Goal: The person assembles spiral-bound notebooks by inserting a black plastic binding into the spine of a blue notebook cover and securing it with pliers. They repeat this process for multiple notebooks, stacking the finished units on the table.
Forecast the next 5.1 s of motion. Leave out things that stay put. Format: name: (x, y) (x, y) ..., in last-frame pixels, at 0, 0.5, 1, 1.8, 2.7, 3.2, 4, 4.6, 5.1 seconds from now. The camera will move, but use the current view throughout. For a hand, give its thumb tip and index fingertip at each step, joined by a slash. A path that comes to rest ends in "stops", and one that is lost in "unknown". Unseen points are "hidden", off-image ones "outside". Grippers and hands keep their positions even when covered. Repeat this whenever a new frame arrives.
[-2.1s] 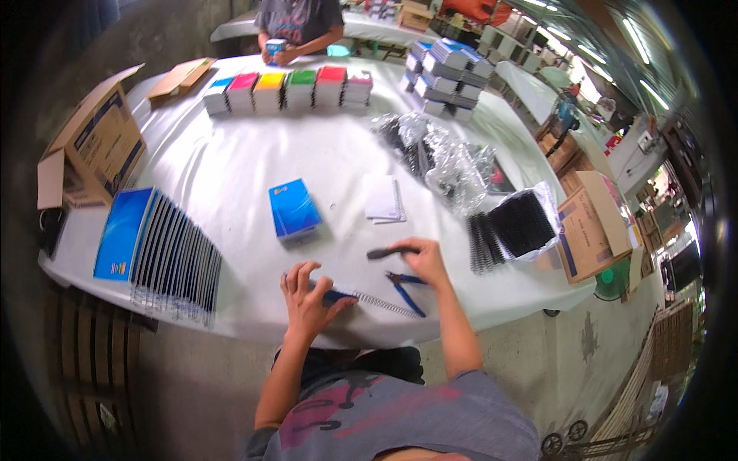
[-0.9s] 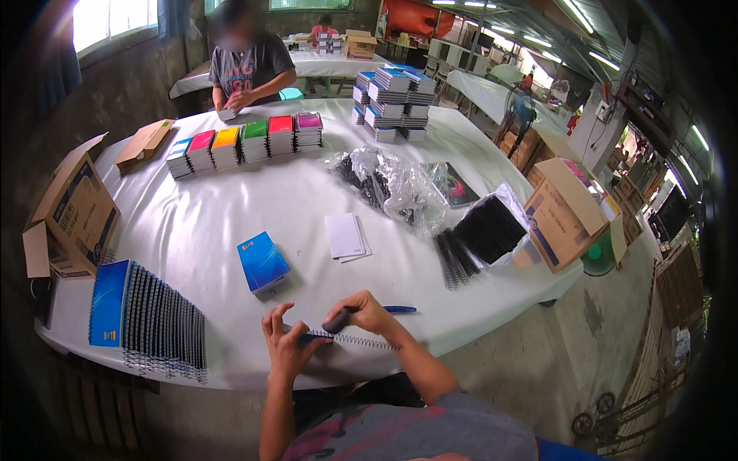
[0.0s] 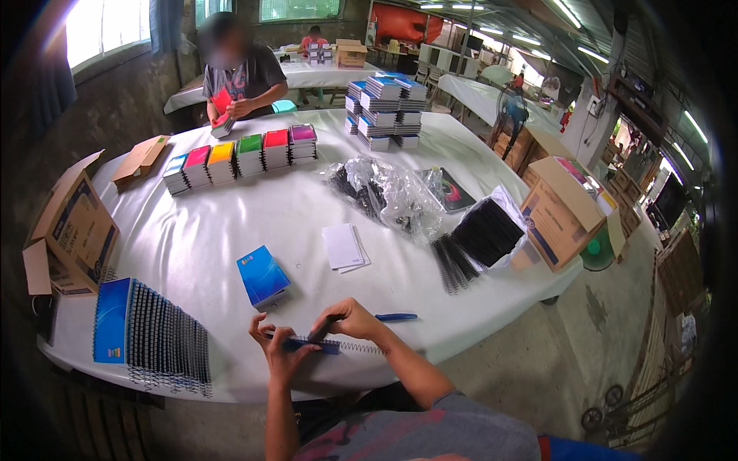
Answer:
black rubber pad: (324, 327) (308, 320) (301, 330) (289, 320) (400, 283) stops
blue-handled pliers: (391, 319) (391, 319) (391, 319) (391, 319) (381, 321) (315, 346) (345, 337) (395, 322) (395, 322)
blue notebook: (309, 345) (308, 342) (304, 343) (309, 344) (297, 321) (298, 318) (282, 327) (287, 339) (184, 250)
black spiral coil: (349, 346) (337, 341) (324, 341) (315, 341) (300, 313) (304, 312) (281, 313) (283, 309) (184, 249)
left hand: (319, 346)/(290, 334) (316, 344)/(285, 332) (318, 346)/(272, 327) (313, 341)/(279, 321) (286, 335)/(277, 330) (297, 336)/(285, 328) (266, 333)/(248, 333) (255, 378)/(237, 371) (111, 404)/(89, 391)
right hand: (323, 331)/(312, 326) (318, 322)/(307, 318) (305, 332)/(292, 328) (304, 320)/(294, 315) (376, 333)/(376, 313) (322, 357)/(314, 337) (346, 347)/(340, 328) (304, 325)/(308, 282) (139, 205)/(128, 176)

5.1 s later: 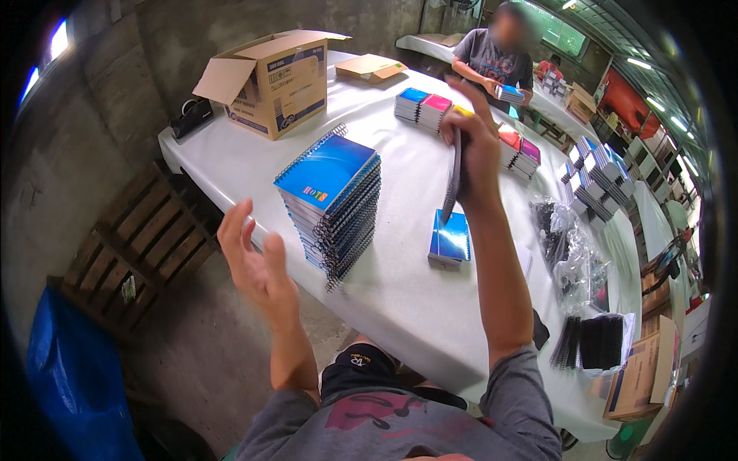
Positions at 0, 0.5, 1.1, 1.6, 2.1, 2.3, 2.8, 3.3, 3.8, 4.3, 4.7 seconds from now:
blue notebook: (454, 173) (325, 177) (326, 167) stops
blue notebook: (450, 235) (450, 235) (450, 235) (464, 238) (455, 318) (455, 318) (448, 323) (428, 318) (428, 317) (428, 319) (434, 309)
blue cover sheet: hidden hidden hidden (442, 235) (469, 300) (469, 300) (469, 300) (469, 300) (469, 300) (459, 244) (452, 247)
black spiral coil: (454, 173) (351, 193) (351, 178) stops
left hand: (272, 232)/(243, 201) (278, 187)/(281, 162) (255, 198)/(246, 165) (299, 325)/(282, 277) (459, 325)/(458, 301) (464, 334)/(454, 307) (464, 334)/(452, 322) (446, 327)/(430, 315) (446, 331)/(433, 318) (448, 333)/(436, 318) (454, 325)/(440, 312)
right hand: (456, 111)/(449, 81) (349, 119)/(353, 94) (381, 146)/(393, 129) (455, 250)/(477, 244) (475, 331)/(483, 311) (551, 327)/(567, 318) (570, 333)/(578, 325) (587, 327)/(590, 318) (470, 314)/(487, 283) (465, 235)/(469, 220) (478, 278)/(473, 267)

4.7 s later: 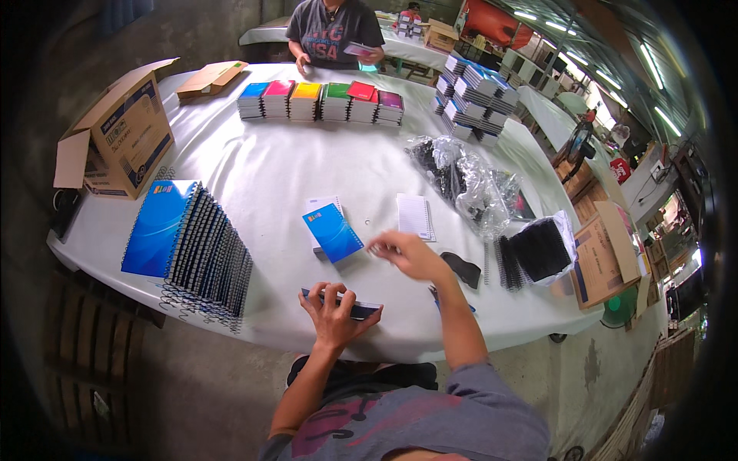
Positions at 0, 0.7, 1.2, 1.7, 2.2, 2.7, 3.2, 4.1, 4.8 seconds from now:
black rubber pad: (462, 269) (462, 269) (462, 269) (458, 263) (393, 307) (393, 294) (386, 315) (369, 299) (365, 292)
blue notebook: (344, 304) (354, 300) (352, 301) (355, 307) (355, 312) (353, 312) (355, 318) (348, 311) (366, 313)
black spiral coil: hidden (410, 299) (406, 302) (415, 315) (410, 322) (407, 323) (406, 326) (399, 323) (395, 316)
left hand: (374, 308)/(352, 303) (386, 305)/(364, 299) (374, 309)/(367, 288) (382, 318)/(363, 304) (381, 322)/(361, 312) (378, 319)/(356, 312) (369, 321)/(352, 312) (367, 316)/(339, 297) (373, 316)/(341, 292)
right hand: (375, 254)/(365, 245) (398, 301)/(392, 294) (398, 305)/(392, 289) (466, 278)/(464, 258) (391, 314)/(387, 306) (399, 306)/(387, 300) (386, 310)/(376, 304) (373, 298)/(361, 291) (377, 294)/(365, 285)

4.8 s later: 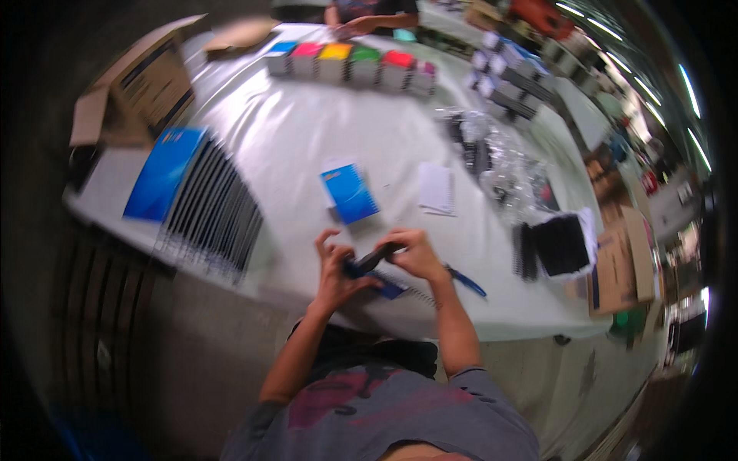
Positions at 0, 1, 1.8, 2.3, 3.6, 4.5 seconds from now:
black rubber pad: (374, 258) (395, 237) (448, 248) stops
blue-handled pliers: (462, 281) (462, 281) (414, 282) (378, 288) hidden hidden
blue notebook: (372, 280) (377, 273) (357, 251) (354, 235) (257, 164) (162, 177)
black spiral coil: (402, 287) (388, 271) (373, 237) (364, 230) (218, 121) (138, 163)
left hand: (379, 285)/(349, 255) (378, 271)/(348, 249) (363, 256)/(326, 235) (352, 256)/(333, 247) (142, 288)/(101, 278) (108, 195)/(144, 171)
right hand: (386, 261)/(374, 251) (409, 242)/(400, 231) (407, 293)/(411, 267) (376, 298)/(375, 271) (301, 134)/(313, 87) (196, 114)/(195, 117)

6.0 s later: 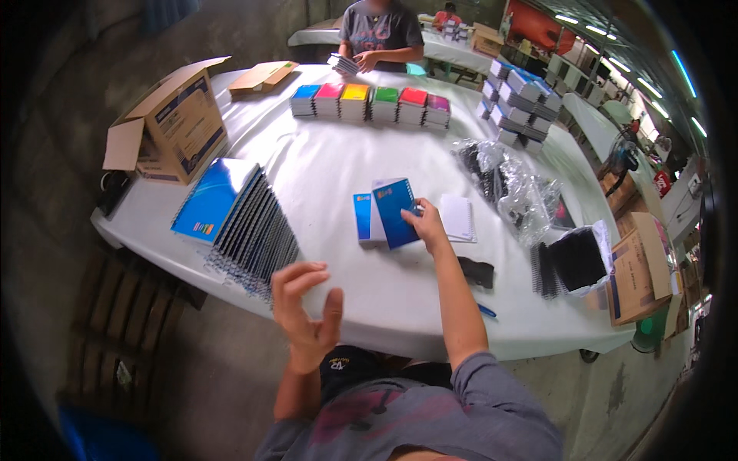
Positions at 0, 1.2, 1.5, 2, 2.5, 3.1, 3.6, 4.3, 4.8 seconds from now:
black rubber pad: (477, 272) (477, 272) (477, 272) (477, 272) (477, 272) (477, 272) (477, 272) (461, 269) (436, 284)
blue cover sheet: (397, 212) (403, 287) (403, 285) (396, 292) (396, 291) (396, 288) (394, 287) (399, 294) (400, 291)
white punched notebook pages: (397, 212) (402, 287) (402, 284) (396, 291) (395, 290) (396, 288) (394, 287) (399, 292) (400, 290)
black spiral coil: hidden hidden hidden (504, 282) (512, 268) (449, 290) (442, 294) (448, 307) (453, 305)
left hand: (340, 291)/(323, 275) (429, 292)/(404, 277) (426, 293)/(405, 279) (422, 296)/(401, 287) (422, 297)/(404, 284) (425, 296)/(406, 282) (421, 299)/(403, 279) (417, 301)/(393, 286) (413, 301)/(392, 287)
right hand: (398, 215)/(406, 206) (548, 269)/(549, 249) (529, 265)/(533, 242) (483, 271)/(481, 265) (500, 262)/(497, 252) (437, 295)/(434, 285) (438, 292)/(433, 277) (459, 283)/(449, 266) (438, 287)/(430, 281)

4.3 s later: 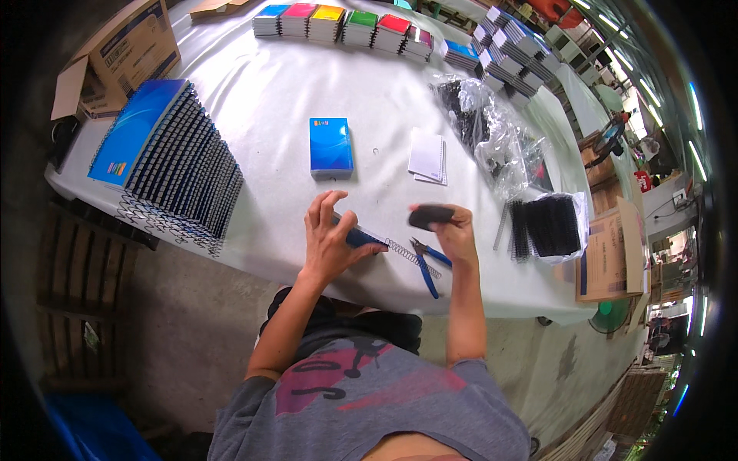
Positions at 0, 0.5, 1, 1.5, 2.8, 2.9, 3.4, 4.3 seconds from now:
black rubber pad: (430, 216) (400, 230) (380, 226) (392, 200) (419, 240) (416, 242) (412, 227) (369, 219)
blue cover sheet: (357, 236) (358, 234) (343, 236) (348, 224) (364, 241) stops
black spiral coil: (412, 257) (418, 256) (395, 261) (414, 216) (403, 265) (402, 265) (395, 249) (389, 245)
left hand: (377, 246)/(350, 227) (372, 245)/(350, 228) (364, 241)/(341, 225) (358, 223)/(355, 212) (378, 254)/(362, 234) (378, 254)/(363, 233) (374, 241)/(356, 212) (373, 245)/(334, 201)
right hand: (426, 231)/(417, 210) (402, 233)/(394, 225) (392, 230)/(377, 219) (382, 225)/(395, 212) (399, 243)/(396, 234) (399, 243)/(395, 234) (398, 230)/(393, 218) (377, 214)/(368, 207)

